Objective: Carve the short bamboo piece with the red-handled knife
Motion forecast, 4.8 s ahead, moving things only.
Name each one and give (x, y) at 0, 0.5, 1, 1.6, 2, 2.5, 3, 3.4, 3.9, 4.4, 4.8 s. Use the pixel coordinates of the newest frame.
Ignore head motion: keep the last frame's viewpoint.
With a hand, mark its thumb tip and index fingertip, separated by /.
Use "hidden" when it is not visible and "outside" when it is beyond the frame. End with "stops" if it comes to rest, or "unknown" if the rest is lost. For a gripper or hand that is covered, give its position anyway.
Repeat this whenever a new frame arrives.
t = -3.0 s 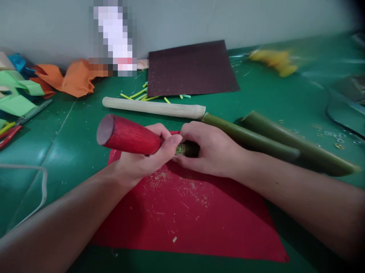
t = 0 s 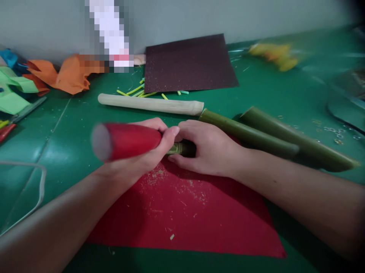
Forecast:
red-handled knife: (135, 141) (134, 138) (126, 131) (140, 123) (142, 125) (136, 131) (125, 127) (134, 137) (127, 131) (133, 141) (133, 133)
left hand: (176, 129)/(168, 144) (178, 139)/(167, 155) (174, 130)/(165, 146) (177, 128)/(169, 141) (172, 121)/(164, 135) (180, 135)/(168, 151) (171, 124)/(163, 142) (180, 137)/(169, 155) (174, 124)/(165, 141) (183, 139)/(168, 156) (174, 123)/(166, 139)

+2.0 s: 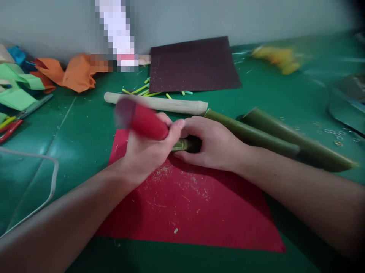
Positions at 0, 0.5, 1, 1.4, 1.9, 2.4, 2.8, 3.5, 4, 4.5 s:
red-handled knife: (148, 123) (143, 129) (132, 124) (141, 134) (134, 128) (140, 138) (139, 130) (139, 124) (133, 135) (137, 125)
left hand: (177, 119)/(169, 133) (185, 133)/(173, 148) (176, 122)/(168, 139) (185, 135)/(174, 152) (179, 123)/(170, 139) (188, 137)/(173, 153) (179, 122)/(171, 137) (183, 127)/(173, 138) (184, 132)/(171, 149) (177, 119)/(169, 134)
right hand: (178, 151)/(182, 144) (179, 151)/(189, 146) (178, 152)/(184, 146) (178, 151)/(188, 146) (178, 152)/(183, 146) (178, 150)/(190, 146) (178, 152)/(183, 146) (177, 151)/(184, 145) (177, 151)/(192, 145) (177, 151)/(183, 145)

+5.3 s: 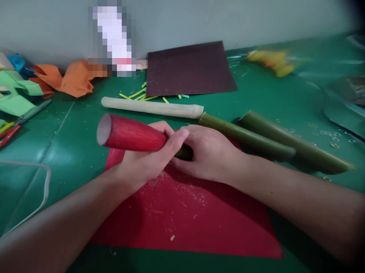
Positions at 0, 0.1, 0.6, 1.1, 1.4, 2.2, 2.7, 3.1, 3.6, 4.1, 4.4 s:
red-handled knife: (140, 137) (138, 132) (142, 135) (136, 148) (131, 134) (132, 136) (136, 143) (134, 136) (138, 135) (137, 142) (136, 148)
left hand: (186, 131)/(175, 149) (185, 131)/(174, 148) (187, 138)/(174, 155) (181, 132)/(174, 143) (182, 132)/(168, 150) (185, 134)/(169, 152) (183, 136)/(175, 148) (184, 137)/(168, 156) (185, 139)/(173, 154) (187, 142)/(174, 156) (185, 138)/(177, 148)
right hand: (173, 156)/(175, 148) (172, 158)/(175, 148) (173, 157)/(181, 152) (172, 159)/(180, 151) (171, 158)/(182, 151) (171, 158)/(181, 151) (171, 159)/(179, 151) (171, 158)/(181, 151) (171, 159)/(183, 151) stops

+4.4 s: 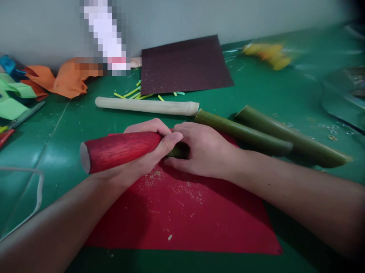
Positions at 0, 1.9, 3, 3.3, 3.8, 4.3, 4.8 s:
red-handled knife: (129, 148) (120, 139) (114, 123) (110, 116) (125, 116) (132, 118) (135, 115)
short green bamboo piece: (177, 152) (171, 149) (168, 149) (168, 148) (169, 150) (171, 152) (168, 154)
left hand: (179, 136)/(172, 146) (165, 126)/(166, 135) (164, 119)/(158, 128) (146, 114)/(154, 122) (165, 120)/(159, 134) (164, 127)/(163, 135) (164, 125)/(161, 136)
right hand: (166, 157)/(180, 149) (167, 157)/(177, 148) (166, 157)/(177, 148) (166, 157)/(175, 147) (166, 158)/(176, 148) (165, 160)/(171, 148) (164, 160)/(166, 147)

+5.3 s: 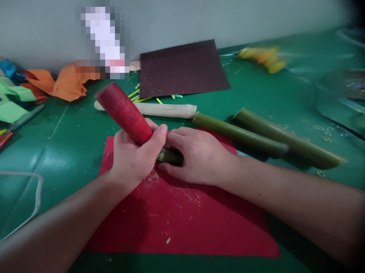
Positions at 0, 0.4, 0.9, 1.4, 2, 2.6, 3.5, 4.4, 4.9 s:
red-handled knife: (131, 120) (135, 120) (136, 121) (133, 120) (134, 120) (134, 122) (141, 119) (140, 118) (138, 122)
left hand: (163, 126)/(160, 139) (163, 127)/(160, 140) (170, 124)/(158, 148) (163, 132)/(151, 152) (165, 131)/(155, 148) (165, 132)/(156, 151) (169, 135)/(158, 150) (169, 134)/(161, 148) (169, 132)/(163, 147)
right hand: (163, 163)/(163, 149) (159, 163)/(160, 151) (161, 166)/(158, 152) (161, 167)/(159, 153) (161, 163)/(159, 151) (164, 163)/(160, 152) (165, 162)/(165, 156) (168, 163)/(170, 156) (167, 162)/(166, 152)

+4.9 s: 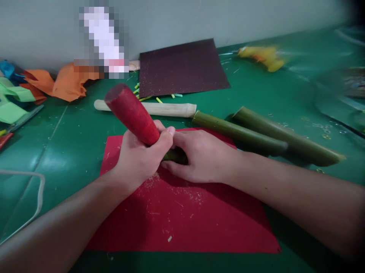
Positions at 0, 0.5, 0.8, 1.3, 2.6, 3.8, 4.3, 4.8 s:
left hand: (169, 131)/(164, 145) (169, 134)/(158, 149) (167, 129)/(161, 145) (167, 132)/(158, 147) (172, 132)/(165, 147) (167, 133)/(156, 150) (169, 132)/(163, 144) (170, 125)/(164, 139)

